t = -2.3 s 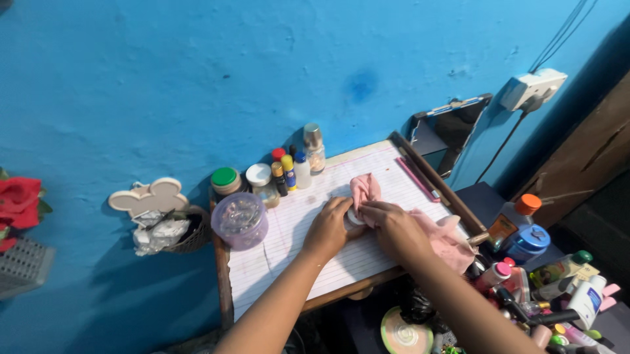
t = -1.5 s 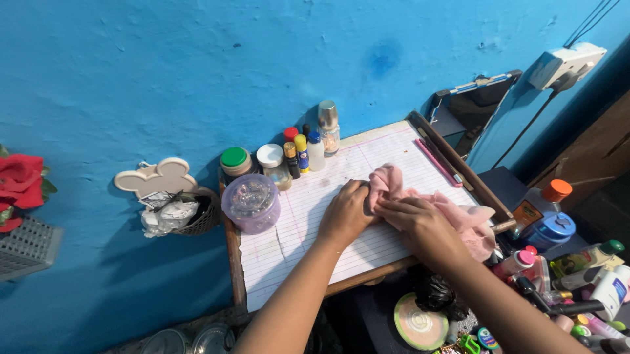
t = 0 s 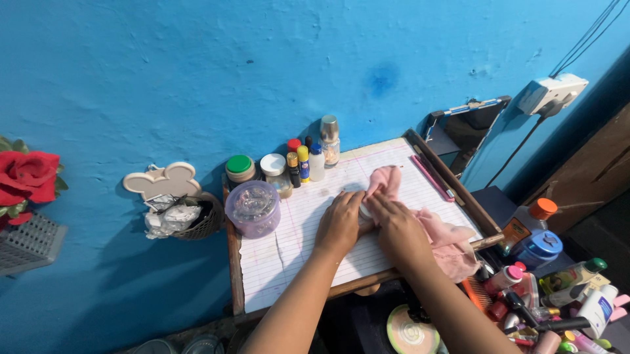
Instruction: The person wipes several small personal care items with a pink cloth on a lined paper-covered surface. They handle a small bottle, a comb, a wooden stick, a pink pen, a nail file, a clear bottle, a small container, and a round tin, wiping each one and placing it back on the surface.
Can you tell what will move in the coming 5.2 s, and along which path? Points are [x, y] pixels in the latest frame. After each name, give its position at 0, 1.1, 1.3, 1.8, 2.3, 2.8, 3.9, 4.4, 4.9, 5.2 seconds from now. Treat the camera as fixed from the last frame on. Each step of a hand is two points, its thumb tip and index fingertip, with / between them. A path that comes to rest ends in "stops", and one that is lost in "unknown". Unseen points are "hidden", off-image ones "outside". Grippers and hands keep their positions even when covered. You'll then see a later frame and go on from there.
pink cloth: [435, 232] [419, 237] [423, 239] [420, 234] [416, 232] [393, 239] [407, 226] [407, 226] [445, 198] [450, 222]
small jar with white printed lid: [364, 217] [350, 186] [353, 187] [359, 191] [365, 194] [371, 197] [306, 192] [304, 190] [306, 196] [306, 196]
left hand: [371, 222]/[363, 193] [350, 191]/[350, 181] [354, 193]/[353, 178] [358, 203]/[358, 185] [351, 202]/[354, 192] [374, 216]/[379, 185] [309, 213]/[310, 192] [309, 216]/[310, 193] [341, 220]/[354, 199] [433, 270]/[448, 259]
right hand: [386, 222]/[370, 199] [357, 214]/[359, 191] [366, 217]/[361, 202] [360, 209]/[365, 177] [352, 218]/[352, 189] [380, 217]/[370, 216] [334, 229]/[319, 201] [338, 222]/[325, 197] [433, 234]/[422, 200] [483, 269]/[469, 245]

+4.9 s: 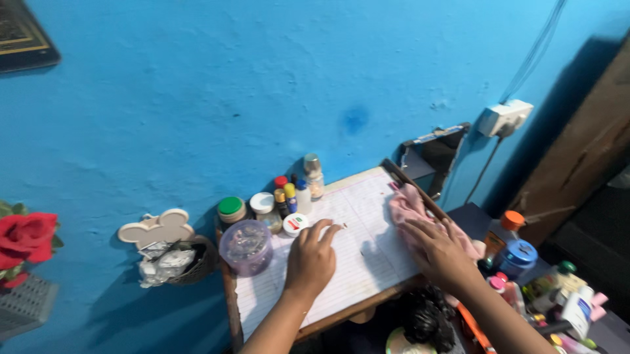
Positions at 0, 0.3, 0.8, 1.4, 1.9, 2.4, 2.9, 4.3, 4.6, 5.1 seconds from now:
pink cloth: [421, 218] [429, 240] [429, 240] [429, 240] [429, 240] [429, 240] [429, 240] [387, 252] [384, 255] [361, 250]
round green-rimmed tin: [406, 343] [406, 343] outside outside outside outside [405, 273] [338, 234] [338, 231] [334, 230]
left hand: [329, 248]/[339, 227] [417, 288]/[429, 275] [403, 345]/[408, 343] outside outside [433, 351]/[431, 352] [393, 265]/[397, 269] [317, 231]/[314, 223] stops
right hand: [414, 253]/[401, 223] [462, 282]/[446, 261] outside outside/[442, 346] outside/[450, 344] outside/[464, 330] [408, 318]/[427, 258] [346, 225]/[359, 209] [341, 241]/[356, 218] [330, 267]/[337, 237]

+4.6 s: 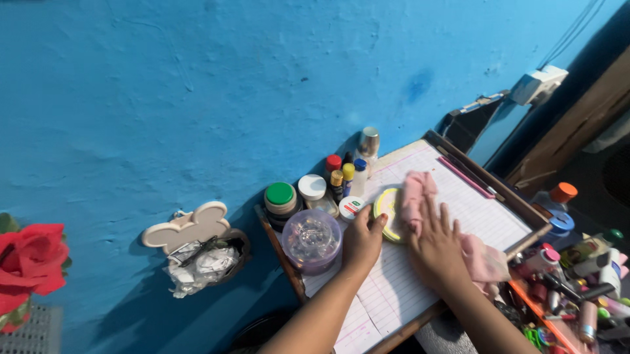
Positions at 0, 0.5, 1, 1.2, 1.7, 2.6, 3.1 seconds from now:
pink cloth: [455, 239] [432, 236] [424, 237] [438, 235] [424, 238] [449, 237] [437, 237]
round green-rimmed tin: [394, 214] [388, 214] [404, 217] [392, 221] [408, 215] [399, 224] [415, 217]
right hand: [411, 227]/[422, 200] [408, 258]/[408, 224] [394, 252]/[393, 215] [409, 246]/[410, 215] [397, 256]/[396, 219] [417, 243]/[419, 215] [402, 262]/[401, 215]

